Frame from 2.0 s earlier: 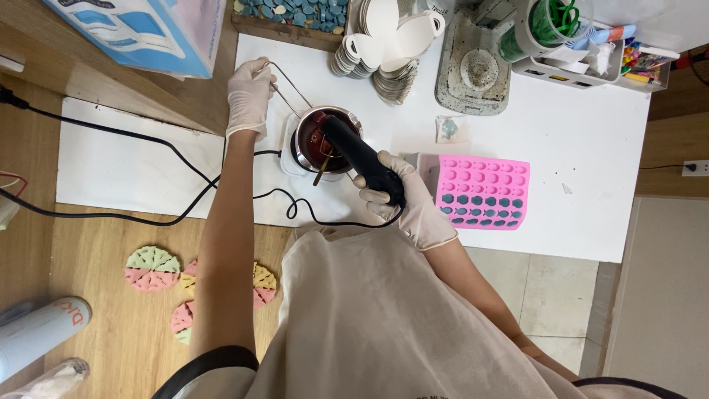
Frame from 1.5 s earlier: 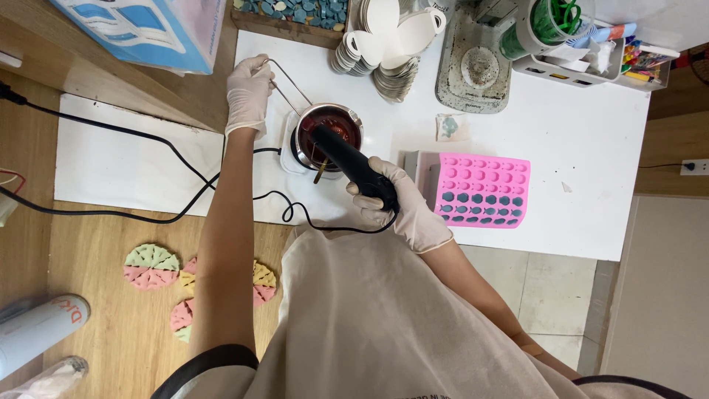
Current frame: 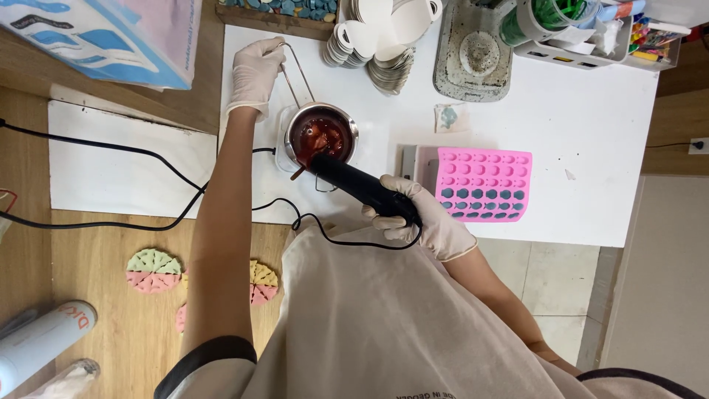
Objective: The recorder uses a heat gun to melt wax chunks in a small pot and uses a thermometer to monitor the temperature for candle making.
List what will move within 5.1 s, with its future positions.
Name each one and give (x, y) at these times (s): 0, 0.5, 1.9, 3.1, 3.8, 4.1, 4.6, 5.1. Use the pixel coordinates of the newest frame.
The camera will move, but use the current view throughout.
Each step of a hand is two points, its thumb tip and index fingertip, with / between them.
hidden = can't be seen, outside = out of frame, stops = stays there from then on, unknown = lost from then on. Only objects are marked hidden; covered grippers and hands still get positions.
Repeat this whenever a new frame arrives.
black heat gun with red nozzle: (361, 187) (351, 181) (350, 232) (326, 398) outside (157, 330) (198, 216) (199, 223)
left hand: (281, 50)/(283, 39) (282, 53)/(284, 40) (242, 111)/(237, 105) (309, 217)/(310, 215) (252, 231)/(259, 228) (236, 206)/(250, 213) (231, 173)/(218, 184) (234, 182)/(207, 206)
right hand: (385, 178)/(373, 202) (380, 174)/(369, 194) (413, 169)/(390, 177) (395, 239)/(371, 199) (266, 296)/(265, 233) (286, 265)/(286, 225) (335, 230)/(326, 216) (369, 127)/(397, 114)

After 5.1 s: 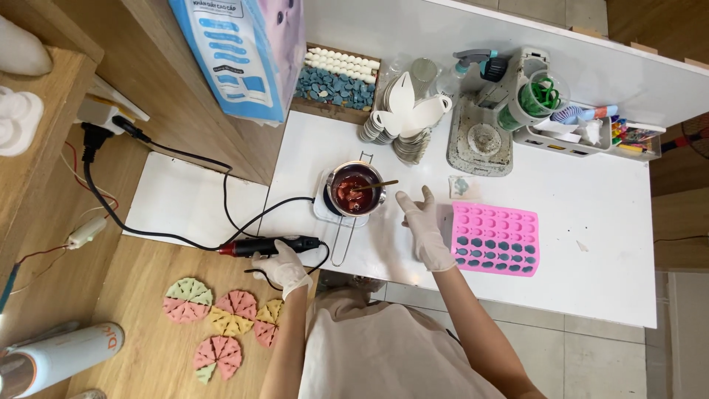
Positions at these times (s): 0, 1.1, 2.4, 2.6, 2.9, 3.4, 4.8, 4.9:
black heat gun with red nozzle: (269, 246) (289, 233) stops
small steel melting pot with wire handle: (356, 188) (361, 193) (355, 205) (355, 205) (354, 206) (362, 200) (361, 189) (360, 190)
gold stirring spoon: (378, 185) hidden hidden hidden hidden (395, 181) (380, 180) (375, 184)
left hand: (281, 239)/(254, 260) (344, 224)/(366, 243) (336, 226)/(352, 244) (335, 226)/(347, 237) (335, 227)/(344, 233) (342, 228)/(360, 250) (339, 222)/(359, 239) (339, 222)/(359, 240)
right hand: (400, 195)/(423, 188) (360, 179)/(358, 174) (373, 193)/(367, 191) (384, 190)/(380, 189) (383, 189)/(379, 190) (390, 180)/(389, 182) (396, 179)/(391, 177) (391, 185)/(387, 183)

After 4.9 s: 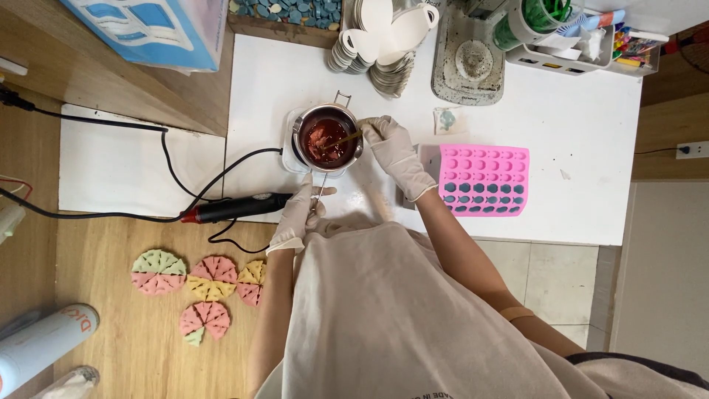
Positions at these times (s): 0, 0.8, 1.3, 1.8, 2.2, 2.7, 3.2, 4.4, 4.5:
right hand: (366, 127)/(361, 124) (352, 122)/(347, 123) (358, 122)/(354, 124) (354, 120)/(353, 121) (351, 123)/(348, 123) (357, 120)/(355, 120) (350, 123)/(348, 120) (357, 122)/(351, 124) (361, 121)/(352, 125)

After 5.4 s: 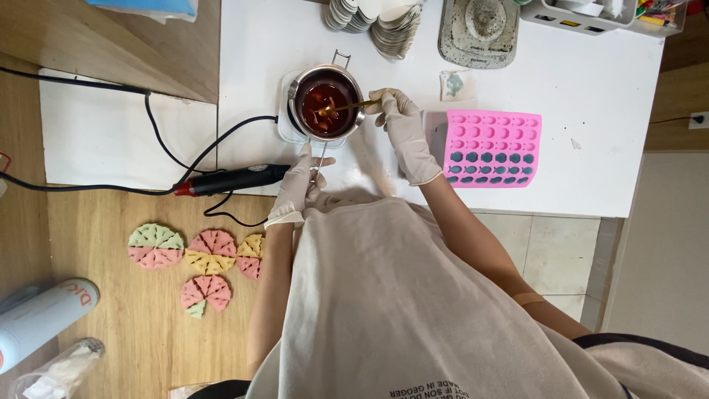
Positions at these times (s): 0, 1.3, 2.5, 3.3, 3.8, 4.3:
small steel melting pot with wire handle: (327, 103) (337, 70) stops
gold stirring spoon: (353, 106) (372, 81) stops
left hand: (306, 144)/(333, 164) (437, 87)/(443, 70) (444, 114)/(440, 104) (501, 146)/(503, 131) (539, 134)/(541, 120) (602, 106)/(597, 90)
right hand: (386, 93)/(371, 98) (480, 105)/(467, 102) (704, 38)/(692, 36) outside outside (705, 20)/(701, 10)

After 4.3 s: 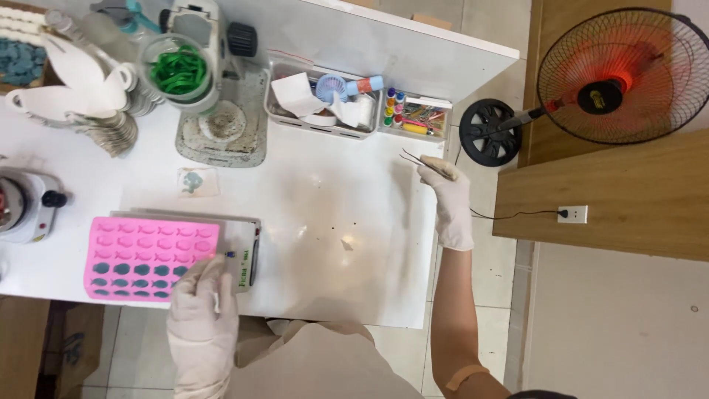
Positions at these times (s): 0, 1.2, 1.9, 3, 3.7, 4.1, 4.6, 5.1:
metal tweezers: (424, 164) (132, 165) outside (28, 193) (17, 194) (33, 188) (45, 187) (21, 186)
left hand: (225, 279)/(218, 262) outside outside outside outside outside outside outside
right hand: (421, 170)/(423, 159) (137, 161)/(141, 163) outside (35, 214)/(27, 211) (22, 212)/(14, 204) (31, 199)/(38, 190) (46, 198)/(49, 190) (25, 197)/(24, 190)

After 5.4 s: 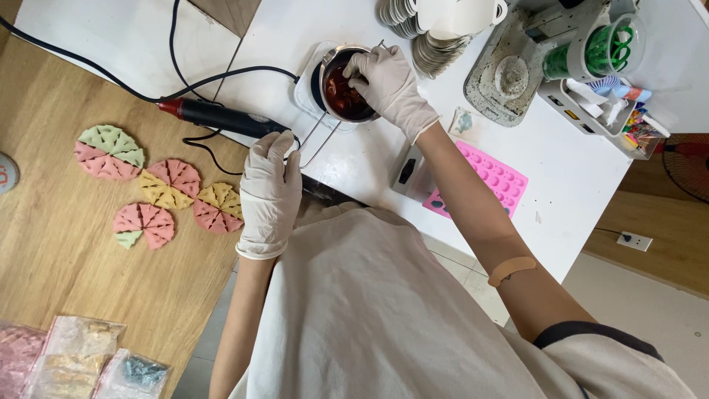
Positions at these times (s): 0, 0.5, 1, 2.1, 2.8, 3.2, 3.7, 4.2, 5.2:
metal tweezers: (364, 61) (367, 60) (370, 60) (390, 59) (381, 84) (475, 97) (497, 125) (486, 118) (510, 91)
left hand: (295, 155)/(289, 135) (297, 155)/(289, 136) (298, 155)/(292, 137) (296, 156)/(292, 137) (294, 155)/(295, 138) (324, 159)/(325, 141) (386, 163)/(389, 145) (382, 166)/(383, 146) (350, 155)/(348, 136)
right hand: (353, 85)/(352, 75) (355, 80)/(354, 72) (368, 74)/(367, 67) (382, 65)/(389, 56) (373, 89)/(382, 81) (471, 101)/(480, 96) (485, 130)/(496, 122) (480, 126)/(489, 121) (506, 96)/(513, 89)

